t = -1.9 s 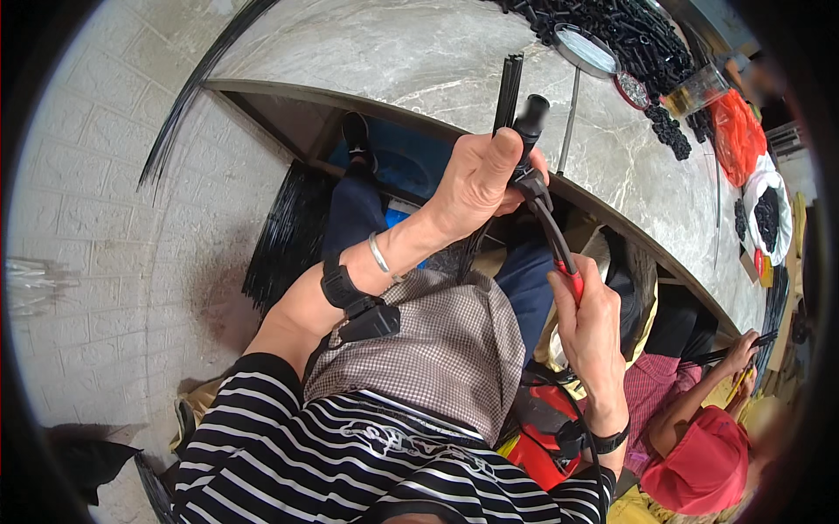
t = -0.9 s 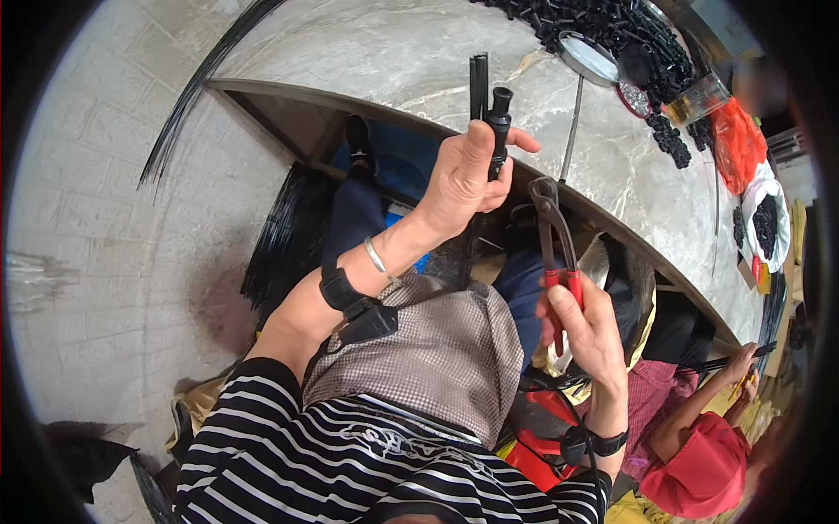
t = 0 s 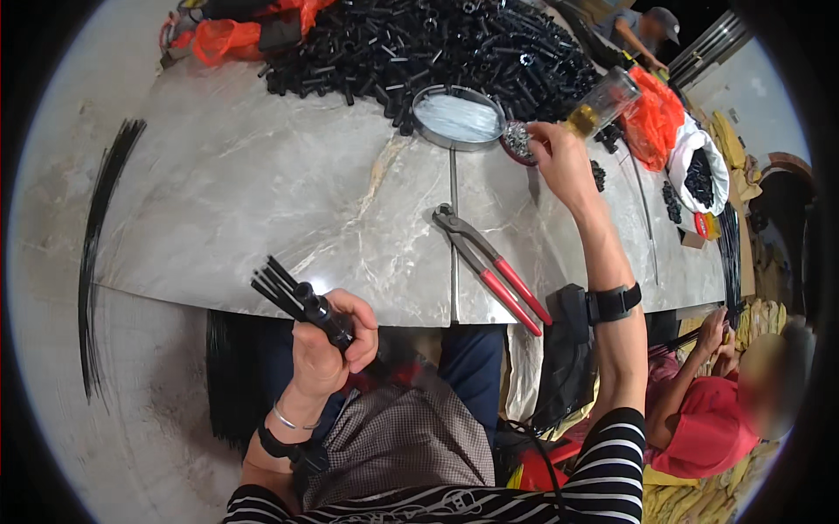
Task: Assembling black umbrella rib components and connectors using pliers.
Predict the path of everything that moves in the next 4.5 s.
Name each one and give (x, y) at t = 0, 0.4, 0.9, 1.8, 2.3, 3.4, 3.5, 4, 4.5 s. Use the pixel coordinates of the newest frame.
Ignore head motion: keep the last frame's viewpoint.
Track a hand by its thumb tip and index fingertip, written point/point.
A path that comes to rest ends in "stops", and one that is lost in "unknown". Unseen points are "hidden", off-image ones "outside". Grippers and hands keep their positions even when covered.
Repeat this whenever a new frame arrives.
black umbrella rib bundle with runner: (338, 333) (342, 338) (351, 338) (368, 473) (384, 507) (435, 381) (423, 379) (420, 392) (413, 474)
small metal crimp clip: hidden (516, 147) (576, 145) hidden hidden hidden hidden (443, 399) hidden
left hand: (298, 339)/(373, 327) (283, 353)/(373, 331) (289, 333)/(364, 321) (337, 496)/(398, 438) outside/(431, 472) (408, 360)/(432, 350) (383, 358)/(414, 347) (392, 394)/(416, 368) (410, 490)/(458, 432)
right hand: (534, 141)/(531, 133) (523, 148)/(521, 144) (592, 146)/(577, 145) (509, 441)/(494, 438) (516, 495)/(506, 485) (492, 354)/(484, 344) (475, 353)/(466, 343) (457, 402)/(443, 391) (512, 464)/(523, 455)

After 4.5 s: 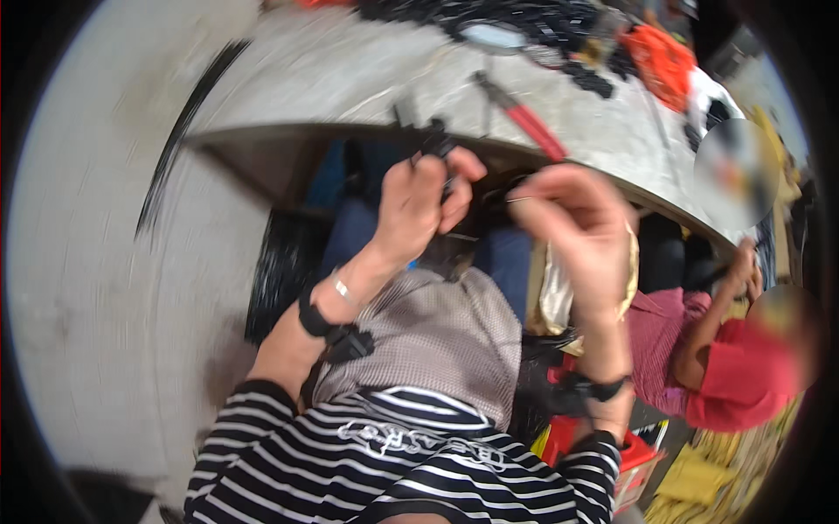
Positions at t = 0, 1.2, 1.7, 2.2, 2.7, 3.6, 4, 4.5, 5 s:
black umbrella rib bundle with runner: (433, 190) (418, 170) (420, 163) (422, 166) (425, 173) (429, 172) (427, 170) (431, 166) (430, 156)
small metal crimp clip: hidden (445, 165) (447, 159) (450, 164) (455, 168) (461, 171) stops
left hand: (425, 156)/(477, 175) (415, 136)/(460, 141) (420, 132)/(464, 144) (427, 139)/(466, 148) (427, 141)/(470, 154) (437, 143)/(478, 151) (434, 143)/(476, 150) (438, 143)/(478, 153) (431, 129)/(470, 151)
right hand: (528, 205)/(535, 184) (455, 167)/(456, 152) (454, 163)/(455, 151) (457, 168)/(460, 156) (461, 170)/(466, 159) (468, 172)/(474, 160) (467, 173)/(474, 161) (467, 171)/(473, 155) (467, 165)/(482, 150)

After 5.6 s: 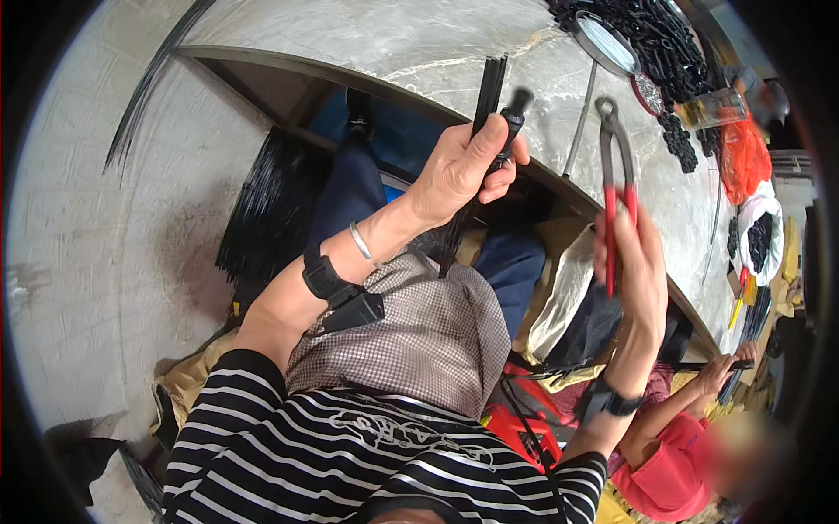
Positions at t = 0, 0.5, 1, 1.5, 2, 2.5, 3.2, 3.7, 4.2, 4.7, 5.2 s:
black umbrella rib bundle with runner: (475, 164) (491, 178) (497, 198) (495, 205) (487, 202) (498, 200) (483, 202) (386, 138) (470, 287) (668, 393) (587, 394)
red-handled pliers: (619, 194) (553, 282) (558, 310) (551, 324) (550, 318) (555, 314) (632, 196) (654, 193) stops
left hand: (495, 114)/(522, 168) (511, 117)/(540, 178) (526, 152)/(548, 204) (518, 173)/(535, 222) (515, 169)/(537, 205) (536, 169)/(549, 211) (548, 189)/(549, 170) (91, 109)/(117, 120) (127, 146)/(156, 164) (429, 370)/(477, 354) (703, 404)/(763, 406)
right hand: (619, 214)/(603, 202) (569, 321)/(538, 281) (575, 345)/(539, 308) (557, 354)/(530, 335) (559, 350)/(534, 317) (551, 347)/(533, 330) (625, 215)/(648, 196) (520, 356)/(520, 315) (607, 375)/(603, 326) (745, 440)/(743, 424) (657, 379)/(637, 346)

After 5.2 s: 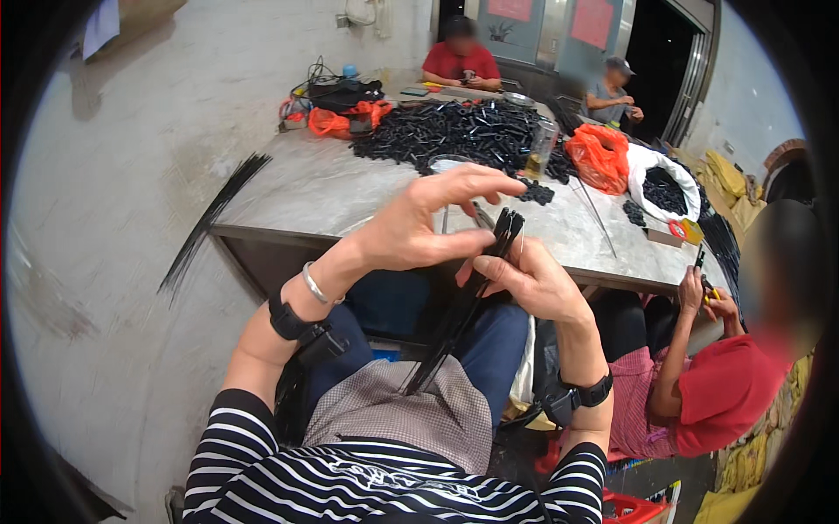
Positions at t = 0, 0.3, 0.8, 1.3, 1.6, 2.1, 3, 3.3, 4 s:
black umbrella rib bundle with runner: (463, 304) (449, 308) (434, 304) (420, 289) (411, 270) (416, 271) (438, 221) (433, 209) (420, 211)
left hand: (485, 230)/(514, 190) (488, 244)/(506, 205) (478, 240)/(487, 212) (444, 222)/(455, 184) (437, 193)/(447, 179) (440, 194)/(446, 182) (439, 207)/(445, 187) (429, 205)/(436, 184) (419, 206)/(423, 183)
right hand: (480, 259)/(470, 264) (462, 259)/(452, 270) (447, 263)/(441, 262) (432, 253)/(426, 258) (430, 235)/(425, 243) (435, 232)/(434, 234) (481, 242)/(475, 234) (534, 208)/(533, 206) (532, 217)/(533, 219)

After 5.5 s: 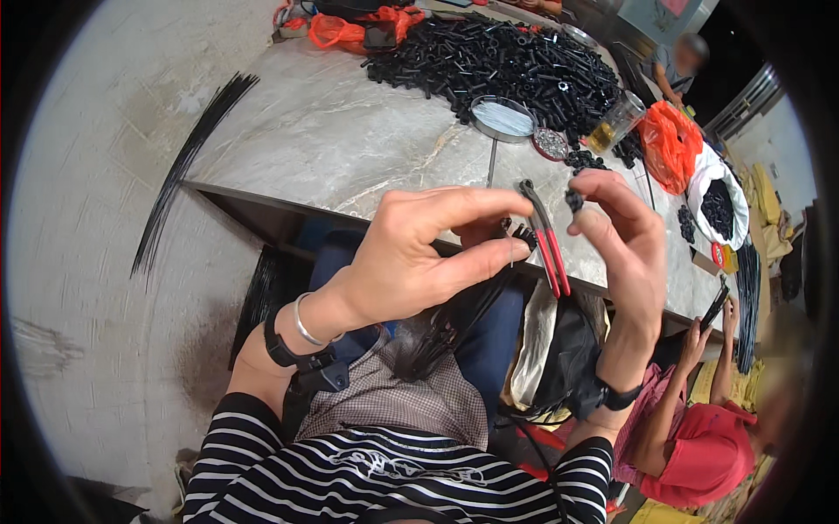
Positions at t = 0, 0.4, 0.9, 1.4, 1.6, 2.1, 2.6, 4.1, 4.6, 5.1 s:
black umbrella rib bundle with runner: (465, 308) (467, 334) (468, 357) (455, 350) (452, 346) (441, 335) (440, 327) (452, 310) stops
round black plastic notch cap: (574, 200) (550, 257) (564, 266) (528, 243) (517, 236) (501, 218) (487, 212) (472, 200) (485, 198) (476, 203)
left hand: (508, 260)/(522, 218) (524, 262)/(534, 225) (533, 275)/(555, 240) (502, 257)/(520, 224) (489, 247)/(510, 216) (476, 234)/(490, 201) (470, 223)/(487, 193) (469, 213)/(485, 191) (478, 210)/(496, 191) (468, 213)/(496, 190)
right hand: (579, 215)/(575, 190) (561, 289)/(567, 256) (577, 291)/(584, 267) (530, 289)/(535, 244) (519, 274)/(534, 233) (513, 242)/(516, 223) (490, 239)/(504, 209) (472, 247)/(493, 236) (485, 239)/(503, 241) (477, 245)/(495, 247)

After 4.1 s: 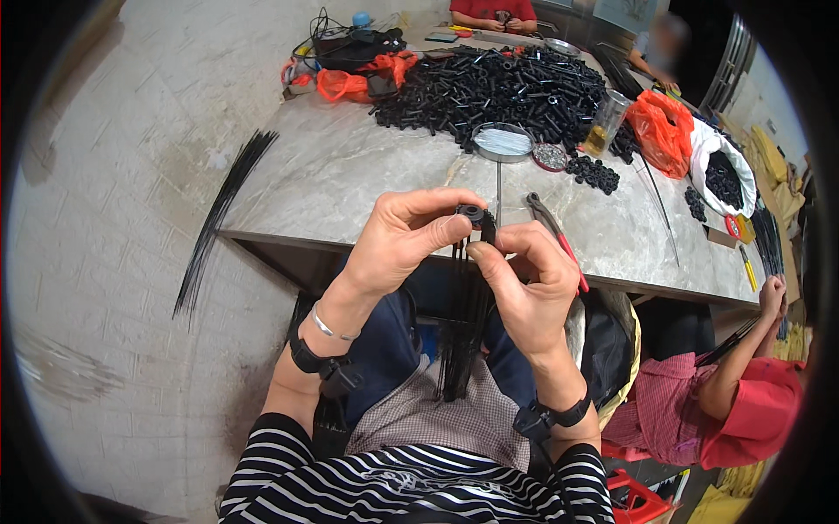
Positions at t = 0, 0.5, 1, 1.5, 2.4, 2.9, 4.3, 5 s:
black umbrella rib bundle with runner: (467, 308) (472, 305) (469, 305) (468, 311) (437, 390) (456, 354) (483, 323) (491, 322)
round black plastic notch cap: (471, 214) (483, 210) (475, 215) (482, 213) (446, 283) (475, 241) (496, 223) (507, 226)
left hand: (467, 223)/(479, 203) (474, 220)/(490, 202) (466, 222)/(488, 201) (466, 220)/(492, 204) (421, 293)/(459, 263) (465, 255)/(483, 219) (494, 236)/(506, 209) (492, 236)/(516, 213)
right hand: (477, 252)/(492, 240) (487, 244)/(502, 243) (480, 249)/(495, 248) (485, 254)/(494, 251) (448, 322)/(467, 324) (469, 284)/(488, 273) (499, 260)/(515, 258) (506, 260)/(523, 258)

